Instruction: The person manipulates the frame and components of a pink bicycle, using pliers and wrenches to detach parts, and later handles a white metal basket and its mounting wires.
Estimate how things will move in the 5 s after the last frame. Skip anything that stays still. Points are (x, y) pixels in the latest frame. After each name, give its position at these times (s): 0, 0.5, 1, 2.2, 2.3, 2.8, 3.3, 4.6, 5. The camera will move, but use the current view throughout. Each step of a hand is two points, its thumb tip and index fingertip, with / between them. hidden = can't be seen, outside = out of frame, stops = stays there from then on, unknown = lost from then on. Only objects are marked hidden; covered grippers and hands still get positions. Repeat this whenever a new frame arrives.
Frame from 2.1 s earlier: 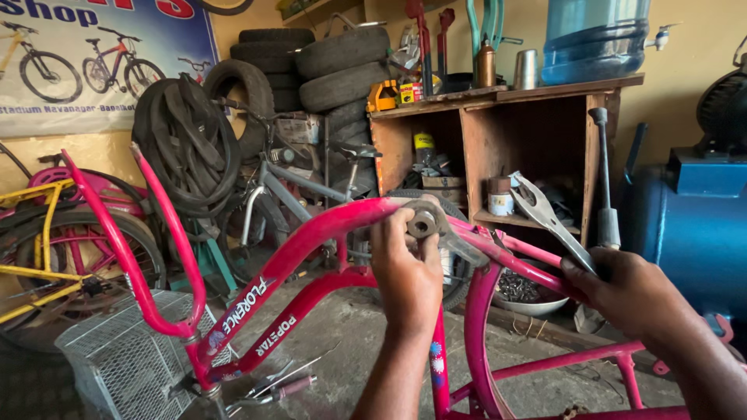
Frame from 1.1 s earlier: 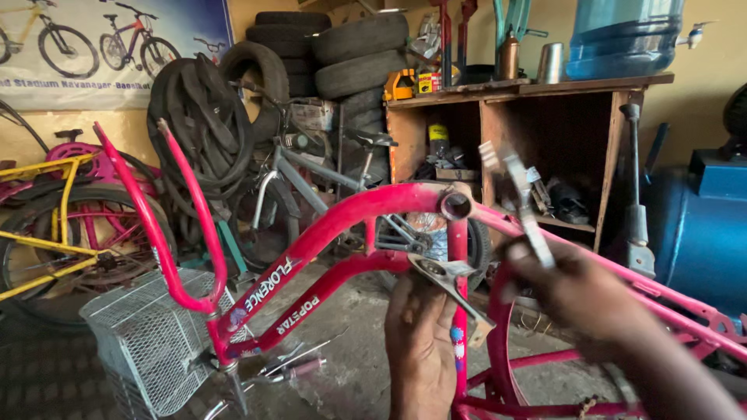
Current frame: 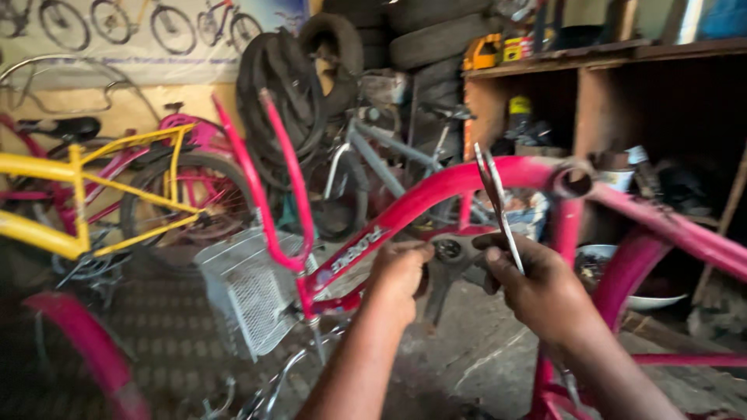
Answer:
large flat wrench: (514, 251) (320, 363) outside (343, 405) outside outside outside hidden hidden
three-armed metal bracket: (449, 259) (286, 368) outside outside outside outside hidden hidden hidden
red-handled hand tool: hidden hidden outside outside outside (348, 379) hidden hidden hidden
left hand: (433, 246)/(436, 245) (297, 378)/(305, 379) outside outside outside (383, 402)/(394, 409) outside outside outside
right hand: (488, 257)/(477, 251) (304, 327)/(294, 358) (290, 384)/(283, 400) (330, 373)/(341, 405) (336, 379)/(335, 408) (397, 389)/(399, 419) outside outside outside

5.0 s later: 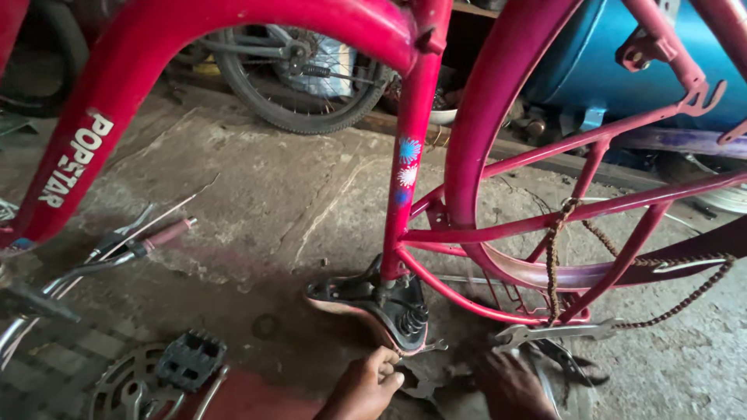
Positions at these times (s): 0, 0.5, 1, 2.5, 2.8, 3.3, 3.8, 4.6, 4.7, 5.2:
pink bicycle frame: (414, 82) (414, 82) (388, 42) outside outside outside outside outside outside (603, 139)
white wire basket: hidden hidden hidden outside hidden hidden outside (184, 104) (179, 97) (208, 153)
left hand: (400, 378)/(394, 358) (406, 304)/(401, 283) (406, 235)/(393, 222) outside outside unknown
right hand: (483, 384)/(468, 356) (426, 390)/(406, 371) (496, 368)/(491, 331) outside outside outside outside outside outside outside

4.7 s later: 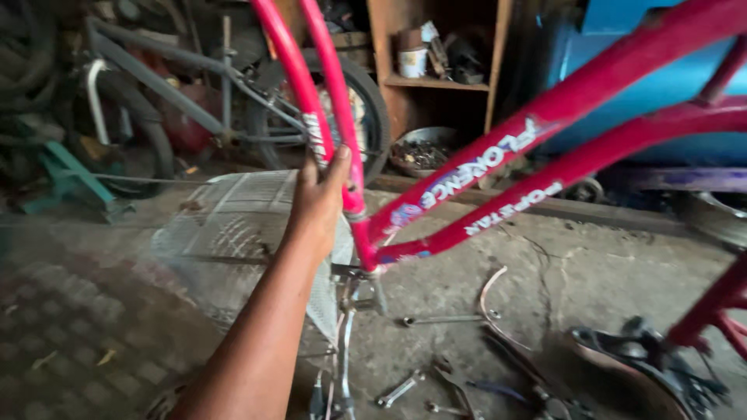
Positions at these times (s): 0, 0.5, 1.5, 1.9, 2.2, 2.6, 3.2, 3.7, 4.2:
pink bicycle frame: (654, 126) (547, 221) (489, 224) stops
white wire basket: (239, 251) (261, 280) stops
left hand: (342, 150)/(343, 140) (141, 222)/(98, 236) (176, 236)/(179, 239) (222, 311)/(219, 308) (272, 414)/(265, 410) (338, 392)/(337, 397) (351, 369)/(348, 376) (346, 413)/(347, 413) (357, 407)/(361, 408)
right hand: (718, 108)/(725, 117) (498, 90)/(519, 73) (325, 416)/(316, 388) outside/(327, 404) outside/(334, 408) (358, 395)/(357, 388) (360, 397)/(355, 388) (362, 377)/(368, 377) outside/(371, 394)

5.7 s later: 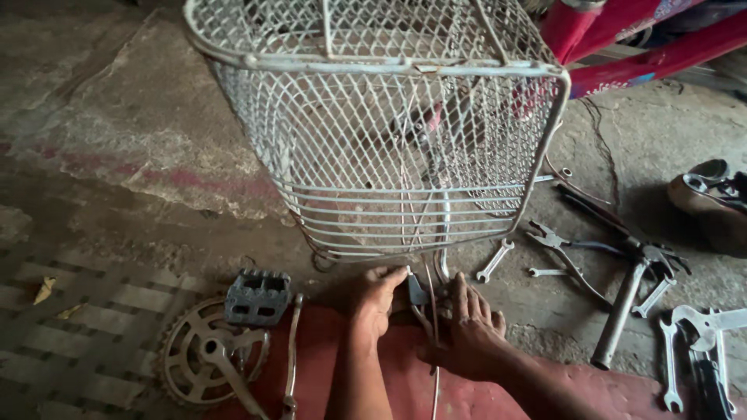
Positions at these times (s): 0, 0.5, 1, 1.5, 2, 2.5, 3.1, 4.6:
left hand: (406, 271)/(407, 271) (404, 268)/(406, 266) (404, 262)/(403, 259) (403, 259)/(403, 255) (403, 260)/(402, 255) (401, 259)/(405, 259) (400, 263)/(403, 265) (393, 266)/(397, 266)
right hand: (421, 355)/(463, 277) (425, 332)/(458, 271) (408, 300)/(415, 263) (407, 299)/(411, 263) (409, 301)/(410, 261) (409, 299)/(412, 259) (419, 262)/(417, 253) (388, 271)/(403, 265)

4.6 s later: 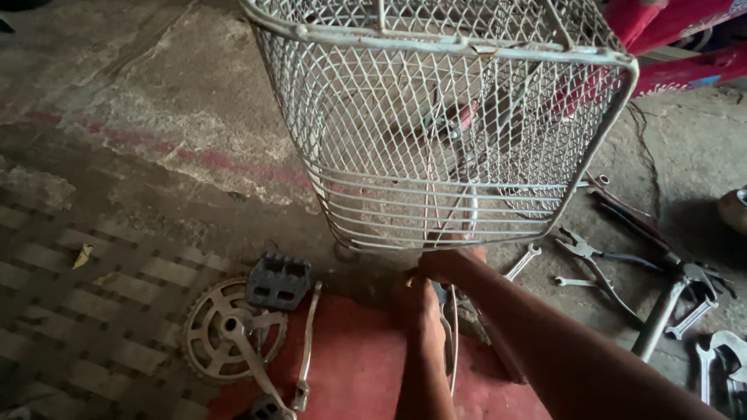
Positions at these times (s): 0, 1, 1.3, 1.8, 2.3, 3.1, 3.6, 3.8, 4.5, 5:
left hand: (424, 269)/(427, 269) (414, 265)/(419, 263) (412, 264)/(417, 266) (412, 263)/(416, 261) (410, 262)/(414, 257) (436, 276)/(419, 264) (399, 256)/(403, 253) (396, 252)/(401, 245) (399, 253)/(413, 258) (393, 267)/(395, 275)
right hand: (419, 273)/(434, 268) (448, 271)/(444, 266) (433, 270)/(428, 275) (441, 278)/(439, 275) (432, 260)/(437, 259) (436, 271)/(439, 270) (436, 273)/(433, 273) (435, 270)/(427, 270) (424, 271)/(425, 280) (433, 273)/(427, 263)

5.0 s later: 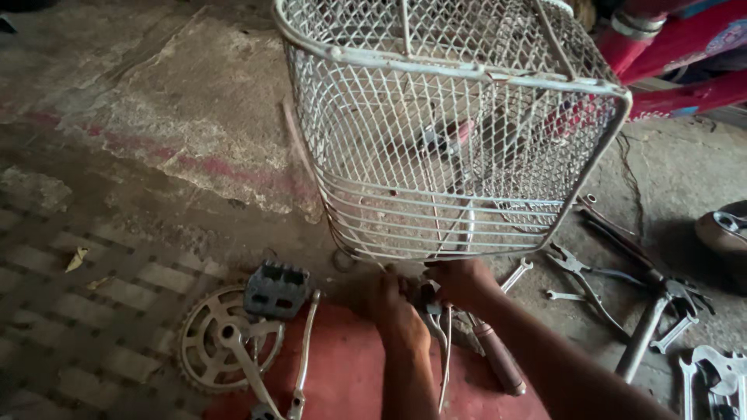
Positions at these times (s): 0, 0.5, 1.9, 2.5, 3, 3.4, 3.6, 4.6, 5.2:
left hand: (395, 273)/(397, 282) (397, 268)/(402, 267) (419, 280)/(421, 279) (425, 285)/(420, 276) (437, 276)/(436, 272) (429, 272)/(427, 272) (429, 272)/(428, 273) (421, 279)/(426, 283) (417, 279)/(420, 279)
right hand: (433, 282)/(427, 272) (437, 292)/(433, 293) (460, 320)/(467, 299) (452, 326)/(467, 300) (454, 319)/(469, 298) (452, 318)/(466, 296) (450, 319)/(465, 297) (447, 321)/(459, 293) (429, 311)/(435, 280)

